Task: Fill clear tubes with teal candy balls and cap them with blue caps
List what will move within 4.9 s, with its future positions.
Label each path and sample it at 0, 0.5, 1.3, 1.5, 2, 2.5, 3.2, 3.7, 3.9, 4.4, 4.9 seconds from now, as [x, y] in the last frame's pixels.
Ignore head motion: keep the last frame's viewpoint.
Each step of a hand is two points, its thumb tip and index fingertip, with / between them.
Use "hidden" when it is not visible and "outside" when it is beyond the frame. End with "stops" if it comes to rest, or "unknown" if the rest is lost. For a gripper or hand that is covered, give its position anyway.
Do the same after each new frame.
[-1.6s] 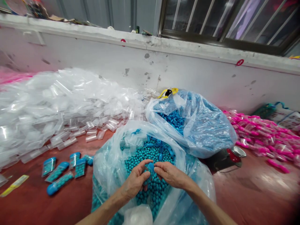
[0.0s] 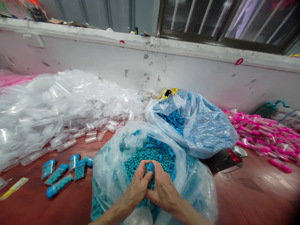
clear tube of teal candy: [150, 177] [126, 167] [76, 172] stops
blue cap: [150, 167] [131, 163] [70, 167] stops
clear tube of teal candy: hidden hidden [145, 166] [145, 177] [152, 163] [148, 168] [147, 171] [148, 173] [148, 174] [149, 173] [149, 176]
left hand: [154, 171]/[154, 163] [131, 167]/[131, 157] [145, 170]/[148, 165] [145, 176]/[145, 176] [159, 160]/[155, 159] [153, 161]/[150, 162] [152, 165]/[151, 165] [154, 168]/[153, 160] [153, 167]/[152, 162] [153, 170]/[152, 160] [151, 166]/[151, 161]
right hand: [146, 185]/[148, 163] [141, 183]/[140, 163] [148, 170]/[144, 166] [157, 173]/[154, 161] [162, 151]/[163, 147] [159, 159]/[157, 158] [157, 165]/[157, 168] [156, 167]/[154, 171] [156, 170]/[153, 175] [152, 168]/[152, 154] [144, 183]/[149, 159]

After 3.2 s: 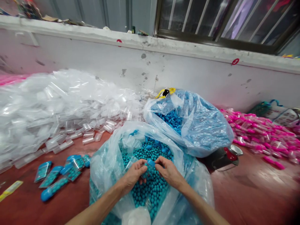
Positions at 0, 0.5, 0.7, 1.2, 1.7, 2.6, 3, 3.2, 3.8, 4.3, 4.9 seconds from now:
clear tube of teal candy: [145, 171] [146, 174] [146, 174] [147, 173] [147, 176] [103, 164] [81, 164] stops
blue cap: [151, 163] [149, 166] [148, 166] [149, 165] [146, 164] [109, 160] [82, 158] stops
clear tube of teal candy: [132, 162] [132, 162] [132, 162] [132, 162] [132, 162] [132, 162] [132, 162] [138, 161] [143, 182] [147, 175] [161, 167]
left hand: [150, 165]/[149, 165] [151, 168]/[150, 161] [151, 167]/[150, 162] [151, 170]/[150, 160] [149, 167]/[149, 161] [110, 162]/[111, 155] [110, 160]/[112, 153] [132, 162]/[128, 149] [137, 147]/[134, 146] [151, 168]/[150, 169] [165, 161]/[162, 164]
right hand: [155, 165]/[155, 169] [154, 168]/[152, 172] [154, 170]/[151, 175] [150, 168]/[150, 154] [142, 184]/[146, 159] [144, 176]/[141, 163] [134, 167]/[130, 163] [137, 169]/[138, 163] [139, 196]/[142, 187] [150, 176]/[148, 180] [170, 168]/[166, 167]

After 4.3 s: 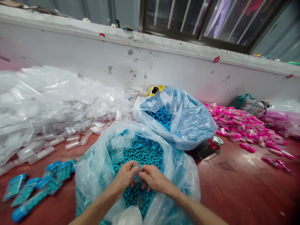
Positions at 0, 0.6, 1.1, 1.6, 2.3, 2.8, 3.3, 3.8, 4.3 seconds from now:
clear tube of teal candy: [137, 174] [151, 164] [136, 169] [133, 170] [133, 171] [135, 172] stops
left hand: [141, 167]/[140, 167] [156, 158]/[153, 161] [141, 164]/[137, 166] [138, 165]/[137, 167] [138, 167]/[138, 166] [139, 167]/[139, 164] [139, 166]/[139, 160] [141, 164]/[139, 162] [140, 166]/[139, 157]
right hand: [140, 174]/[139, 179] [161, 164]/[157, 163] [151, 160]/[147, 154] [158, 170]/[155, 170] [151, 160]/[150, 161] [146, 164]/[142, 162] [143, 166]/[141, 173] [145, 166]/[144, 161] [132, 195]/[136, 156]

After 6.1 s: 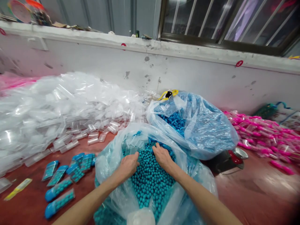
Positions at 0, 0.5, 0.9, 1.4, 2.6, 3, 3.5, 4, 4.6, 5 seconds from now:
clear tube of teal candy: hidden [156, 169] [153, 166] [158, 167] [154, 169] [155, 171] [155, 172] [153, 174] [155, 174] [156, 177]
blue cap: hidden hidden hidden hidden [159, 160] [159, 165] [158, 166] [156, 168] [156, 164] [155, 167]
left hand: [137, 162]/[139, 158] [161, 164]/[160, 164] [156, 163]/[154, 164] [163, 163]/[158, 164] [158, 164]/[155, 163] [160, 169]/[158, 163] [159, 168]/[159, 162] [158, 167]/[157, 164] [159, 168]/[159, 158] [159, 167]/[159, 165]
right hand: [157, 151]/[154, 152] [164, 162]/[165, 157] [166, 169]/[161, 156] [169, 166]/[167, 164] [163, 163]/[158, 159] [162, 162]/[162, 163] [160, 163]/[161, 166] [164, 169]/[164, 163] [150, 188]/[155, 159] [148, 185]/[153, 163]

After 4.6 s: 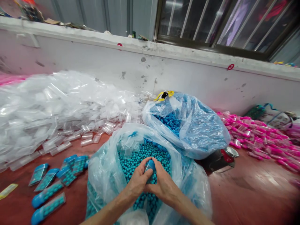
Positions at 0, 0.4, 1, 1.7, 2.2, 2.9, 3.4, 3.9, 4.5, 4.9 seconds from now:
clear tube of teal candy: [149, 174] [150, 178] [119, 175] [82, 172] stops
blue cap: [150, 165] [150, 167] [85, 158] [84, 164] stops
blue cap: hidden hidden hidden hidden hidden hidden [157, 161] [157, 158] [150, 161] [151, 162]
left hand: [153, 169]/[153, 159] [154, 168]/[153, 166] [88, 154]/[84, 146] [141, 168]/[141, 164] [149, 167]/[149, 166] [147, 173]/[149, 169] [151, 168]/[148, 166] [149, 165]/[148, 166] [150, 166]/[150, 166] [152, 167]/[151, 167]
right hand: [145, 189]/[150, 160] [142, 187]/[148, 164] [139, 164]/[134, 164] [161, 166]/[159, 162] [162, 164]/[157, 160] [159, 158]/[155, 155] [163, 163]/[155, 161] [160, 161]/[157, 157] [156, 164]/[151, 157] [156, 163]/[149, 158]

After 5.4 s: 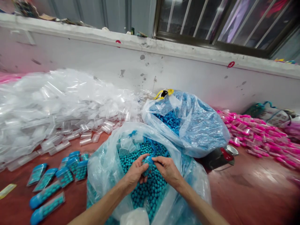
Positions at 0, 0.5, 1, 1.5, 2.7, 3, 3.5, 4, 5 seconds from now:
clear tube of teal candy: [146, 169] [148, 169] [148, 171] [149, 173] [148, 174] [148, 175] [149, 174] [147, 175] [150, 178]
blue cap: [149, 160] [151, 161] [151, 164] [152, 165] [151, 167] stops
left hand: [151, 163]/[150, 156] [152, 166]/[151, 155] [153, 168]/[152, 160] [154, 169]/[152, 157] [150, 179]/[154, 160] [149, 183]/[153, 163] [150, 180]/[154, 162] [154, 175]/[154, 166] [154, 173]/[155, 165]
right hand: [155, 162]/[148, 161] [155, 165]/[154, 165] [156, 165]/[152, 164] [157, 169]/[154, 176] [156, 171]/[158, 182] [157, 173]/[159, 185] [156, 173]/[159, 184] [156, 172]/[154, 181] [145, 190]/[150, 161]

